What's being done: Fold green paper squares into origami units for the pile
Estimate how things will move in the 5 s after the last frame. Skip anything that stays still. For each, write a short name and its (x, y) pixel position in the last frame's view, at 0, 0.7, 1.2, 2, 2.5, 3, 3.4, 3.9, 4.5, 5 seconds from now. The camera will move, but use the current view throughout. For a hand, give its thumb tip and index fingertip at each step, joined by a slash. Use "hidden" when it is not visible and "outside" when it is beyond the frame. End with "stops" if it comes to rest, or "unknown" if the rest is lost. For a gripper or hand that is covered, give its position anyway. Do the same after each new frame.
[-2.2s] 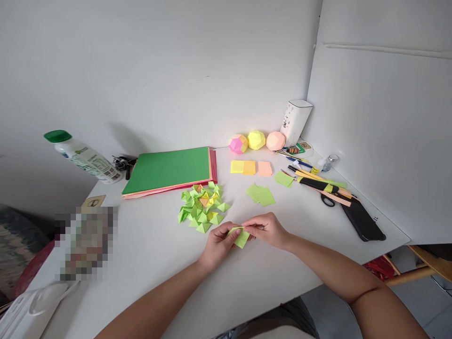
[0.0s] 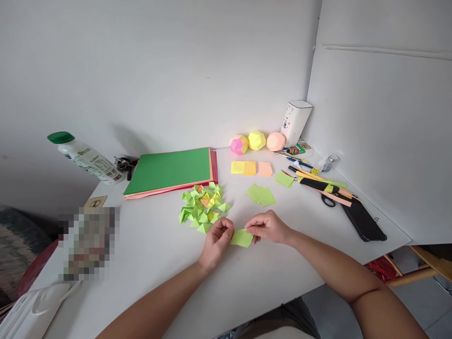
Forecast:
left hand: (233, 227)/(232, 230) (234, 229)/(232, 233) (238, 231)/(238, 234) (236, 224)/(238, 221) (237, 226)/(240, 223) (239, 229)/(239, 224) stops
right hand: (248, 231)/(245, 233) (254, 228)/(255, 230) (247, 230)/(247, 234) (252, 224)/(253, 227) (249, 221)/(247, 220) (247, 225)/(244, 224) (247, 227)/(244, 225) (247, 228)/(243, 226) stops

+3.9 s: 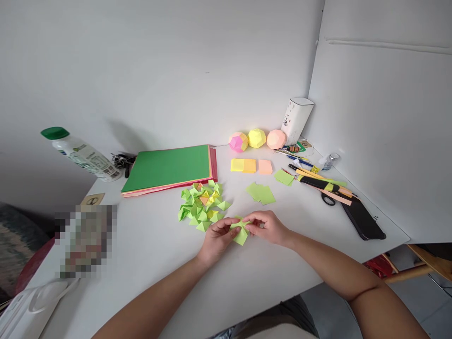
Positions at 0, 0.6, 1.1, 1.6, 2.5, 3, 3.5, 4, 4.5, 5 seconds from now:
small green origami paper: (241, 233) (240, 233) (239, 233) (239, 233) (241, 231) (242, 232) (242, 234) (243, 235) (245, 239) (245, 241)
left hand: (241, 229)/(239, 222) (240, 230)/(239, 222) (240, 230)/(239, 221) (240, 229)/(241, 221) (239, 229)/(244, 228) (240, 229)/(245, 228) (241, 229)/(242, 226) (242, 232)/(246, 232) (242, 235)/(248, 236) (243, 236)/(249, 239)
right hand: (246, 227)/(243, 225) (246, 227)/(242, 226) (245, 229)/(242, 228) (245, 229)/(243, 230) (246, 228)/(242, 226) (246, 227)/(244, 229) (248, 227)/(244, 230) (248, 229)/(246, 232) (247, 233)/(248, 236) (249, 234)/(250, 238)

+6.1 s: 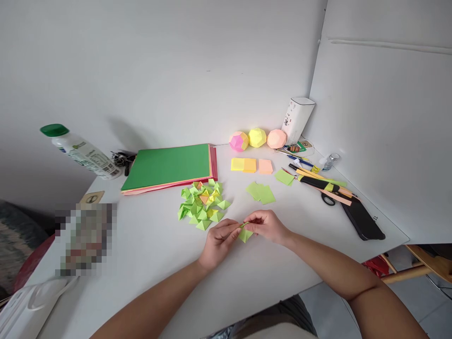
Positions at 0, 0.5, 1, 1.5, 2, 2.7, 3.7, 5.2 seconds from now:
small green origami paper: (245, 233) (245, 233) (245, 234) (244, 236) (244, 237) (244, 239) (244, 235) (241, 224)
left hand: (240, 230)/(247, 229) (239, 230)/(246, 225) (240, 230)/(245, 226) (240, 229)/(243, 231) (241, 230)/(243, 234) (242, 230)/(244, 235) (242, 226)/(240, 233) (240, 224)/(233, 218)
right hand: (245, 226)/(245, 226) (245, 226)/(247, 225) (245, 225)/(247, 226) (244, 228)/(247, 230) (244, 229)/(249, 233) (246, 230)/(249, 235) (248, 227)/(255, 232) (247, 223)/(245, 218)

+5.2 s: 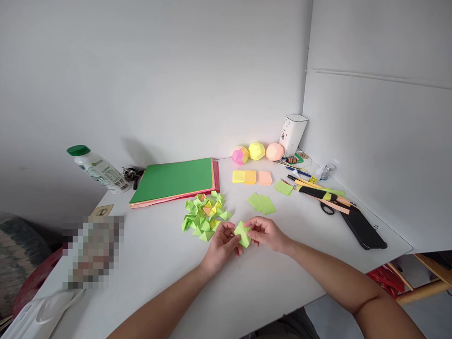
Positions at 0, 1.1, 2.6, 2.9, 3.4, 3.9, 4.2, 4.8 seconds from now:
small green origami paper: (242, 234) (242, 238) (242, 238) (243, 238) (244, 239) (243, 241) stops
left hand: (241, 234)/(234, 229) (244, 240)/(243, 231) (242, 238)/(244, 245) (242, 238)/(247, 243) (243, 239)/(248, 239) (242, 237)/(243, 240) (242, 238)/(242, 239) (242, 239)/(241, 244)
right hand: (248, 233)/(246, 228) (247, 236)/(245, 235) (246, 237)/(246, 238) (245, 236)/(246, 238) (245, 236)/(246, 237) (244, 238)/(246, 240) (245, 237)/(246, 240) (247, 239)/(249, 244)

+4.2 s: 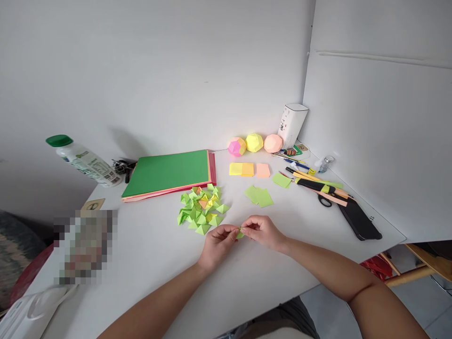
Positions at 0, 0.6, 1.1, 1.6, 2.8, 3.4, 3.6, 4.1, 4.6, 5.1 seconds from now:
left hand: (239, 231)/(239, 232) (239, 232)/(238, 236) (241, 231)/(230, 239) (236, 227)/(242, 238) (233, 224)/(235, 236) (235, 226)/(236, 236) (235, 226)/(235, 234) (239, 230)/(235, 241) (241, 230)/(247, 233) (243, 236)/(249, 231)
right hand: (242, 230)/(244, 232) (244, 232)/(247, 237) (246, 232)/(251, 240) (247, 229)/(247, 237) (243, 237)/(241, 229) (242, 236)/(240, 232) (241, 239)/(239, 235) (243, 236)/(241, 241) (244, 233)/(242, 239) (244, 233)/(246, 235)

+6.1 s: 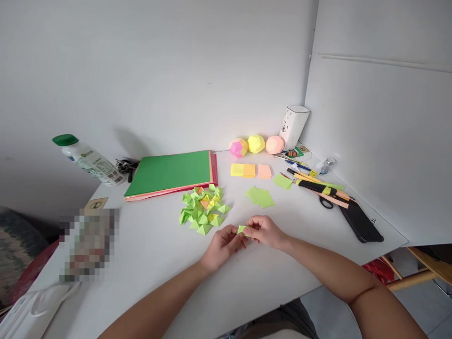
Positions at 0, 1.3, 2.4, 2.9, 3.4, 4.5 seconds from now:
left hand: (244, 233)/(243, 239) (240, 230)/(237, 239) (241, 225)/(244, 224) stops

